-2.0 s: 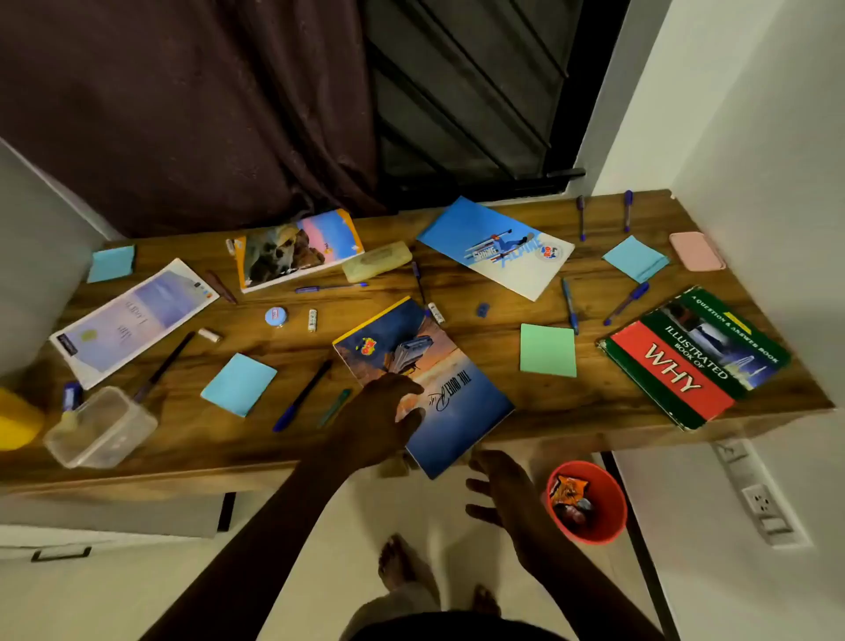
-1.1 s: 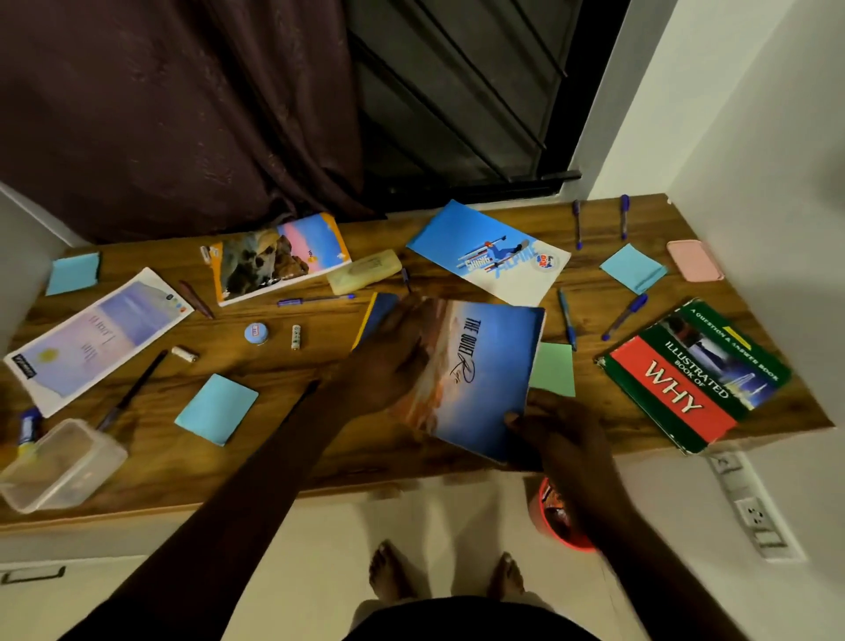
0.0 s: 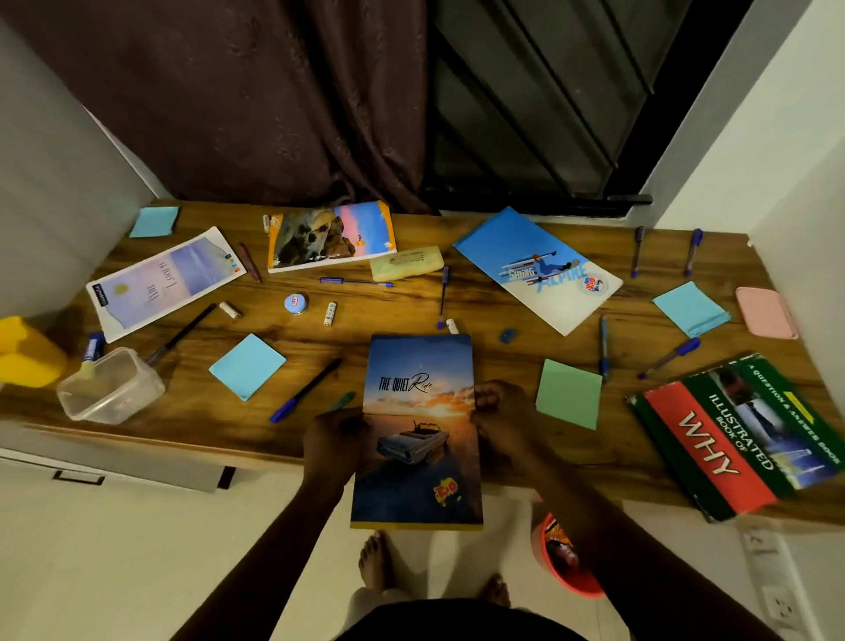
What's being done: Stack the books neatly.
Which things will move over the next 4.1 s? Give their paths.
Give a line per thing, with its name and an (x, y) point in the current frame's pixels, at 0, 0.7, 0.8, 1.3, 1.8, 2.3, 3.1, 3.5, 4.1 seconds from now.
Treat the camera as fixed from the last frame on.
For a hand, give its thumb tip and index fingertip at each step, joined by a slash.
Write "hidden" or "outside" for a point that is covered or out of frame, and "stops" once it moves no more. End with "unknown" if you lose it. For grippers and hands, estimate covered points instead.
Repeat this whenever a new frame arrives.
blue notebook with car cover: (419, 426) (443, 408) (443, 406) (443, 415) (443, 415) (443, 415) (443, 415) (443, 415) hidden
blue and white Alpine skiing notebook: (537, 268) (537, 268) (537, 268) (537, 268) (537, 268) (538, 266) (530, 253) (485, 339) (437, 415)
left hand: (363, 424)/(367, 426) (384, 399)/(392, 401) (386, 398)/(392, 398) (422, 372)/(417, 355) (498, 333)/(492, 309) (544, 285)/(539, 289) (530, 285)/(515, 266) (447, 367)/(442, 336) (383, 450)/(385, 420)
right hand: (468, 420)/(469, 398) (496, 399)/(488, 386) (495, 400)/(489, 385) (504, 379)/(506, 369) (556, 326)/(568, 314) (598, 276)/(601, 250) (586, 276)/(586, 270) (537, 349)/(534, 342) (475, 447)/(484, 429)

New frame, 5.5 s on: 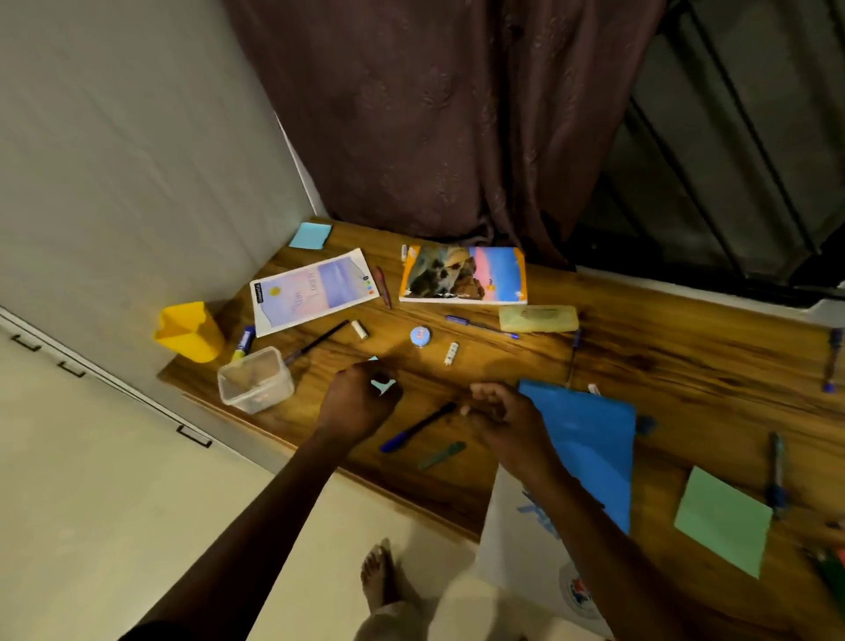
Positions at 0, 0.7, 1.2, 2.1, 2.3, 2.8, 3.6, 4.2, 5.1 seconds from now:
orange-edged notebook with rocky landscape cover: (463, 274) (461, 272) (473, 285) (480, 251) (490, 272) (542, 432) (559, 491) (574, 465) (574, 465)
left hand: (402, 387)/(395, 382) (409, 277)/(408, 259) (448, 267)/(451, 246) (414, 213)/(424, 199) (420, 239)/(423, 226) (478, 412)/(484, 402) (499, 485)/(505, 489) (490, 454)/(485, 445) (296, 293)/(286, 272)
right hand: (462, 407)/(470, 389) (432, 284)/(426, 285) (433, 273)/(435, 279) (457, 267)/(451, 268) (486, 308)/(486, 304) (601, 451)/(596, 448) (614, 503)/(613, 501) (542, 467)/(558, 440) (335, 303)/(360, 288)

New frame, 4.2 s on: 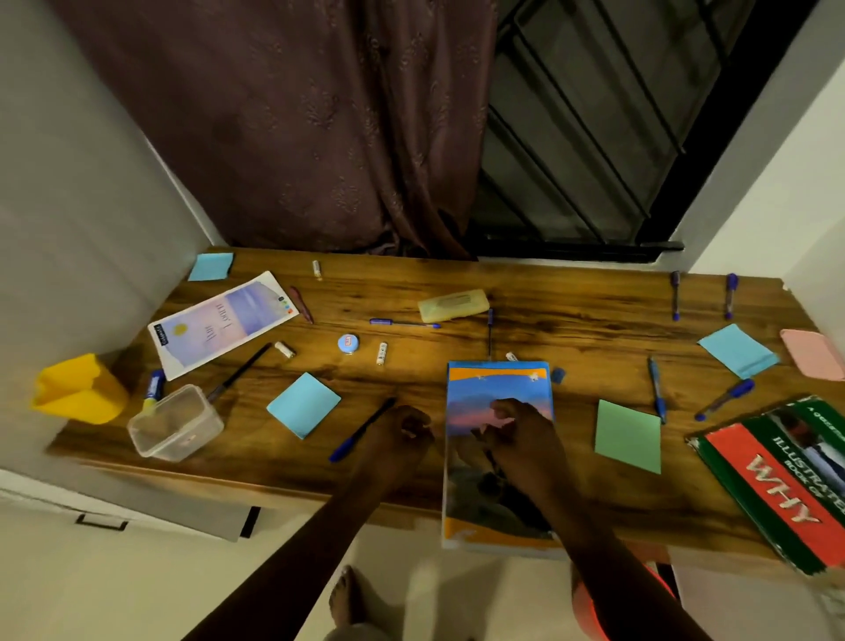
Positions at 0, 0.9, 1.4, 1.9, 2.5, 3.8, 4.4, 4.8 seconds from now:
white and lavender Win Learn notebook: (222, 324) (236, 326) (241, 331) (235, 321) (262, 273) (505, 453) stops
left hand: (435, 431)/(430, 425) (207, 325)/(191, 305) unknown
right hand: (482, 430)/(491, 404) (254, 326)/(278, 307) (261, 322)/(274, 315) (250, 315)/(268, 289) (254, 256)/(255, 245) (551, 452)/(555, 450) (550, 450)/(552, 445) (561, 458)/(554, 451)

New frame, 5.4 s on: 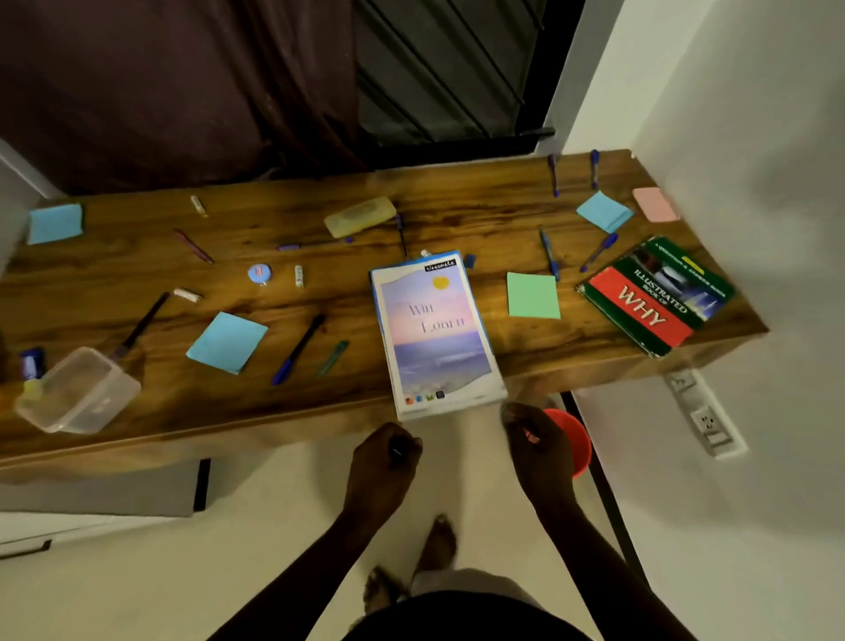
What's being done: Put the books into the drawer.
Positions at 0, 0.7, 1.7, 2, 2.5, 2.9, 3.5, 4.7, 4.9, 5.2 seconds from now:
wooden desk drawer: (581, 378) (581, 378) (575, 383) (575, 394) (605, 393) (601, 404) (611, 444) (624, 450) stops
left hand: (417, 443)/(411, 451) (470, 420)/(476, 428) (453, 398)/(467, 397) (482, 421)/(490, 428) (555, 420)/(548, 395) (563, 428)/(555, 429) (590, 504)/(578, 504) (496, 438)/(489, 436) (444, 419)/(429, 411) (419, 391)/(394, 394)
right hand: (509, 422)/(506, 411) (615, 401)/(604, 402) (627, 371)/(594, 375) (629, 389)/(599, 399) (608, 404)/(599, 388) (614, 422)/(603, 415) (647, 506)/(637, 497) (585, 441)/(575, 430) (544, 401)/(535, 391) (502, 376)/(503, 363)

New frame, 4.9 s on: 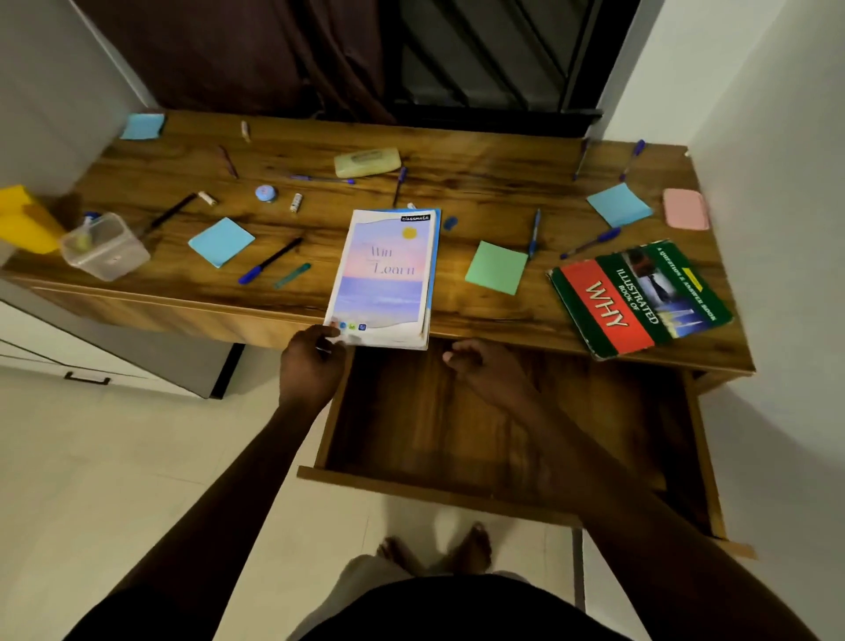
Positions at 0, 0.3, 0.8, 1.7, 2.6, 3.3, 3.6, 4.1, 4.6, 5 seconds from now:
white and lavender Win Learn notebook: (384, 275) (385, 274) (380, 271) (430, 427) (439, 399) (441, 386) (442, 389) (454, 393) stops
left hand: (345, 341)/(338, 332) (336, 314)/(323, 315) (335, 302)/(331, 297) (376, 503)/(376, 469) (404, 440)/(397, 427) (405, 430)/(394, 417) (404, 433)/(393, 416) (423, 397)/(416, 368) (526, 343)/(522, 325) (537, 314)/(540, 320)
right hand: (440, 354)/(450, 350) (416, 323)/(435, 318) (411, 313)/(411, 308) (485, 496)/(484, 468) (477, 443)/(478, 431) (475, 428)/(483, 428) (473, 431)/(485, 427) (507, 412)/(506, 411) (610, 350)/(605, 351) (651, 330)/(647, 327)

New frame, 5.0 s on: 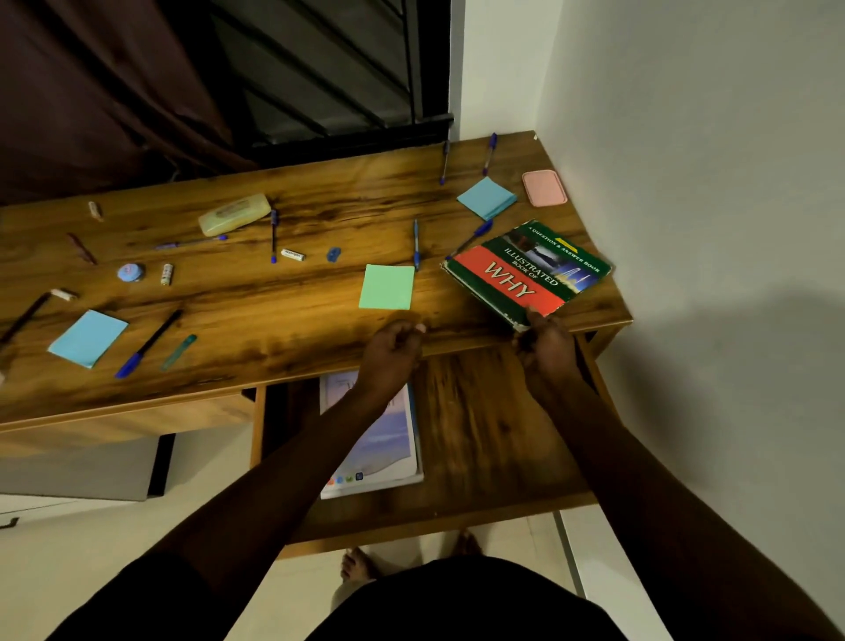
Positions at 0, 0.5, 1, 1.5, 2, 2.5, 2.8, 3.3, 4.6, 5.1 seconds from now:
green and red Illustrated Book of Why: (528, 272) (493, 354) (491, 452) (501, 420) (499, 406) (503, 403) (506, 402) (508, 403) (475, 388) (475, 388)
wooden desk drawer: (442, 440) (442, 440) (442, 440) (442, 440) (442, 440) (442, 440) (442, 440) (442, 440) (434, 436) (426, 406)
left hand: (422, 326)/(428, 330) (433, 373)/(440, 361) (433, 497)/(435, 466) (455, 460)/(452, 446) (456, 440)/(453, 434) (457, 431)/(454, 427) (459, 427)/(455, 427) (458, 437)/(454, 436) (420, 518)/(424, 498) (405, 453)/(400, 394)
right hand: (529, 311)/(526, 309) (548, 405)/(531, 391) (552, 481)/(538, 457) (547, 438)/(541, 421) (538, 426)/(532, 405) (532, 421)/(537, 405) (533, 420)/(534, 406) (537, 412)/(539, 403) (463, 517)/(458, 502) (451, 446)/(449, 395)

